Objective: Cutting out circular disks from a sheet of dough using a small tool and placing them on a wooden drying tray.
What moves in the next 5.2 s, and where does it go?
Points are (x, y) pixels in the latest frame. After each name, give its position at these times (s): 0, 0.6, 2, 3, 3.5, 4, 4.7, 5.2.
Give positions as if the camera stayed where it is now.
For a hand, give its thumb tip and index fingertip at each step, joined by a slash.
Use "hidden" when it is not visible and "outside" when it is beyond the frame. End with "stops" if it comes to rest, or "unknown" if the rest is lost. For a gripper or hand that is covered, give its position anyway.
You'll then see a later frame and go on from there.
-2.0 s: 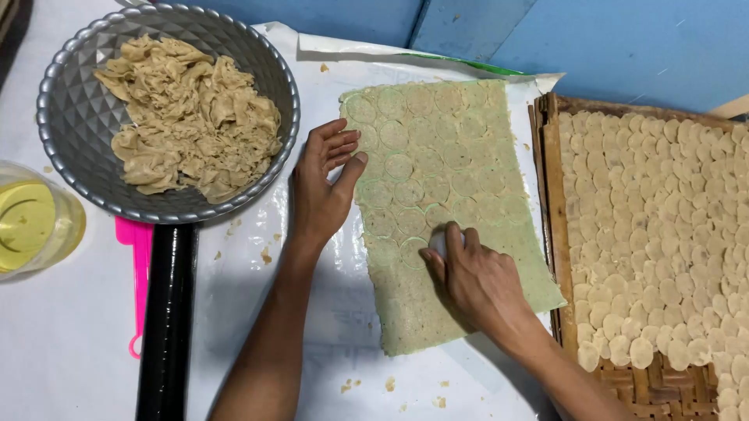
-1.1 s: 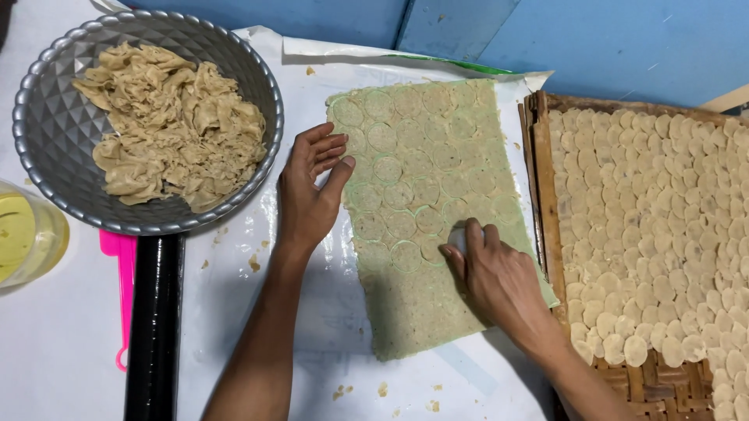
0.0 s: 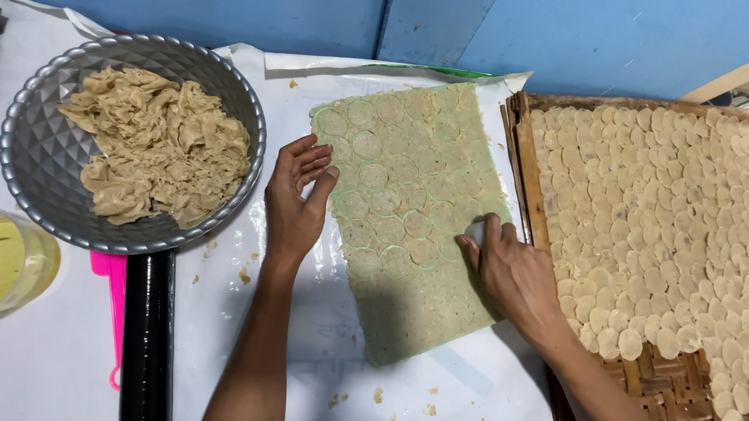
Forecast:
small translucent round cutter: (477, 234) (521, 235) (457, 335) (352, 261) (362, 260) (390, 265) (395, 264) (425, 264)
right hand: (466, 240)/(484, 228) (511, 246)/(529, 228) (454, 340)/(460, 317) (337, 270)/(366, 244) (351, 272)/(363, 245) (380, 278)/(397, 243) (383, 273)/(398, 246) (414, 276)/(433, 243)

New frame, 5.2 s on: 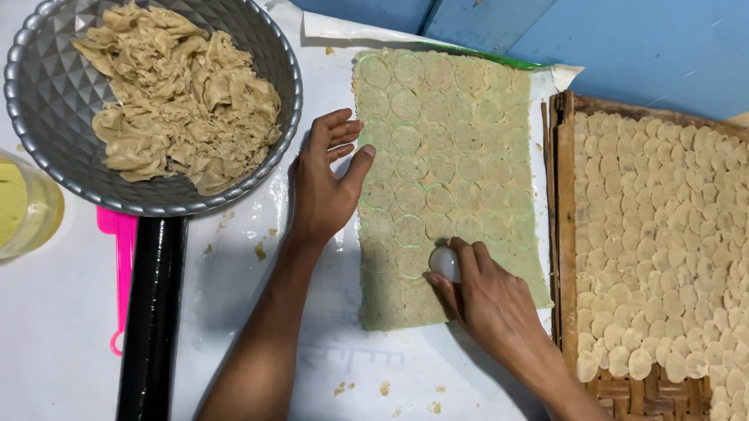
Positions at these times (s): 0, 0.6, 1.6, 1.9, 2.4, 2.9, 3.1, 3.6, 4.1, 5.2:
small translucent round cutter: (445, 263) (439, 259) (470, 262) (469, 262) (507, 268) (493, 264) (492, 261) (531, 270) (521, 265) (522, 297)
left hand: (370, 155)/(350, 117) (369, 157)/(350, 118) (372, 161)/(355, 121) (371, 160)/(356, 122) (374, 161)/(357, 121) (375, 155)/(358, 121) (374, 155)/(356, 120) (373, 156)/(355, 121) (373, 157)/(354, 123) (373, 164)/(361, 127)
right hand: (432, 274)/(456, 243) (423, 269)/(448, 247) (458, 268)/(480, 253) (456, 268)/(479, 254) (495, 275)/(515, 253) (489, 267)/(501, 255) (487, 264)/(501, 249) (523, 278)/(539, 261) (514, 266)/(534, 261) (514, 301)/(538, 292)

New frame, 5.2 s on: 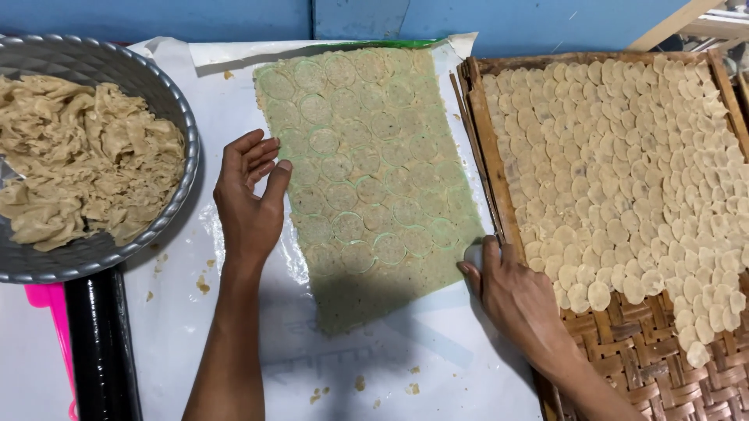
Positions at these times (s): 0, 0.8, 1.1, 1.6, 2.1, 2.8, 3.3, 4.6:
small translucent round cutter: (475, 256) (449, 265) (457, 264) (426, 269) (424, 268) (395, 278) (400, 276) (334, 290)
left hand: (286, 170)/(265, 136) (287, 170)/(263, 137) (289, 169)/(263, 137) (286, 172)/(261, 138) (287, 170)/(260, 138) (283, 168)/(253, 135) stops
right hand: (467, 262)/(490, 247) (440, 274)/(458, 248) (448, 270)/(464, 249) (413, 278)/(441, 252) (414, 279)/(432, 250) (385, 288)/(406, 261) (387, 289)/(411, 252) (319, 305)/(349, 267)

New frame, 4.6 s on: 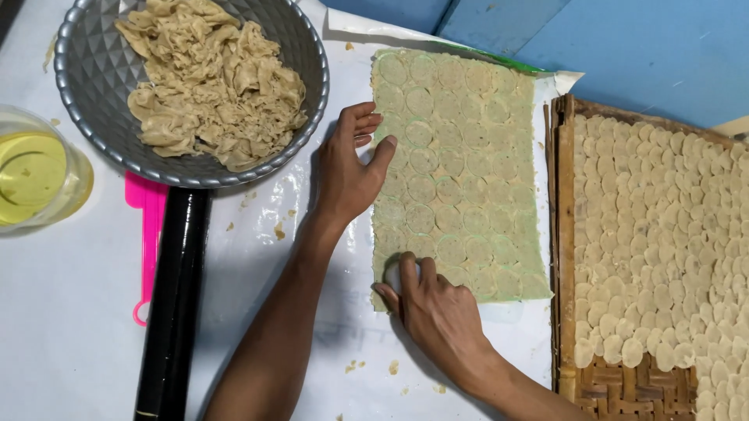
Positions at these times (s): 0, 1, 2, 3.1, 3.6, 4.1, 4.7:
small translucent round cutter: (394, 276) (459, 353) (472, 359) (466, 347) (459, 343) (458, 338) (467, 336)
left hand: (389, 145)/(373, 109) (393, 140)/(405, 119) (371, 194)/(378, 195) (390, 91)/(396, 83) (400, 57)/(398, 61) (289, 18)/(294, 12) (403, 103)/(398, 89)
right hand: (378, 285)/(413, 260) (438, 360)/(466, 328) (451, 363)/(477, 340) (444, 352)/(476, 325) (436, 351)/(465, 325) (434, 344)/(467, 317) (445, 344)/(475, 316)

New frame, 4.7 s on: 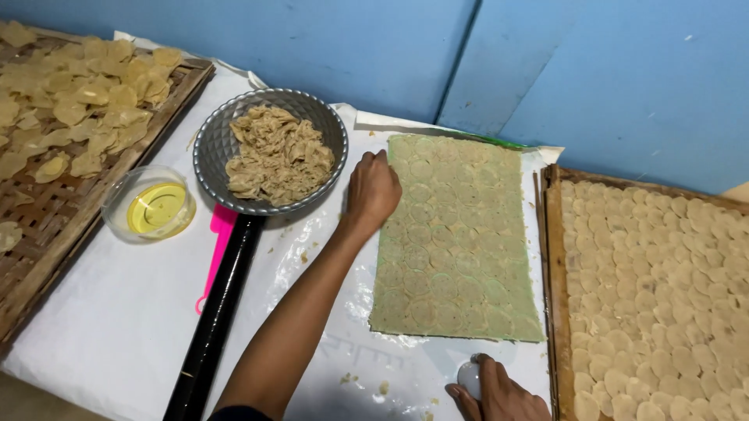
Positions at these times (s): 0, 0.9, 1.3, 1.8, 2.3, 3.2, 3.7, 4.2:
small translucent round cutter: (470, 378) (539, 298) hidden hidden hidden (492, 230) stops
green sheet covered with rolled dough: (456, 235) (418, 267) (423, 286) (447, 295) (451, 293) (418, 303) (496, 343) (583, 387)
thin round dough disk: hidden hidden (406, 267) (406, 267) (414, 268) (432, 273) outside outside
left hand: (386, 174)/(384, 167) (340, 230)/(351, 223) (336, 247)/(349, 237) (370, 244)/(386, 234) (374, 256)/(391, 234) (353, 287)/(367, 276) unknown
right hand: (451, 387)/(482, 361) (538, 299)/(559, 287) (555, 238)/(580, 218) (416, 281)/(407, 265) (405, 272)/(410, 266) (424, 285)/(424, 277) outside outside

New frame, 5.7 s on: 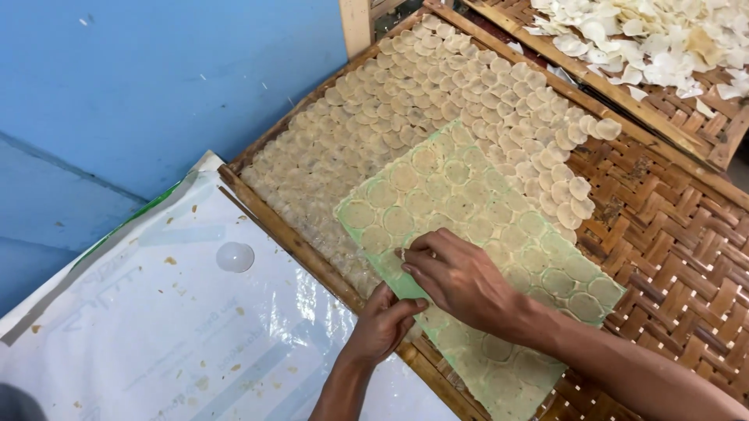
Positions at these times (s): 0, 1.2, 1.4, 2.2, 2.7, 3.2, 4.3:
thin round dough disk: (397, 257) (395, 267) (397, 265) (481, 232) (576, 172) (573, 158) (557, 145)
right hand: (409, 270)/(404, 260) (405, 266)/(408, 253) (402, 265)/(403, 254) (488, 233)/(485, 225) (579, 172)/(580, 170) (579, 156)/(582, 149) (383, 242)/(385, 232)

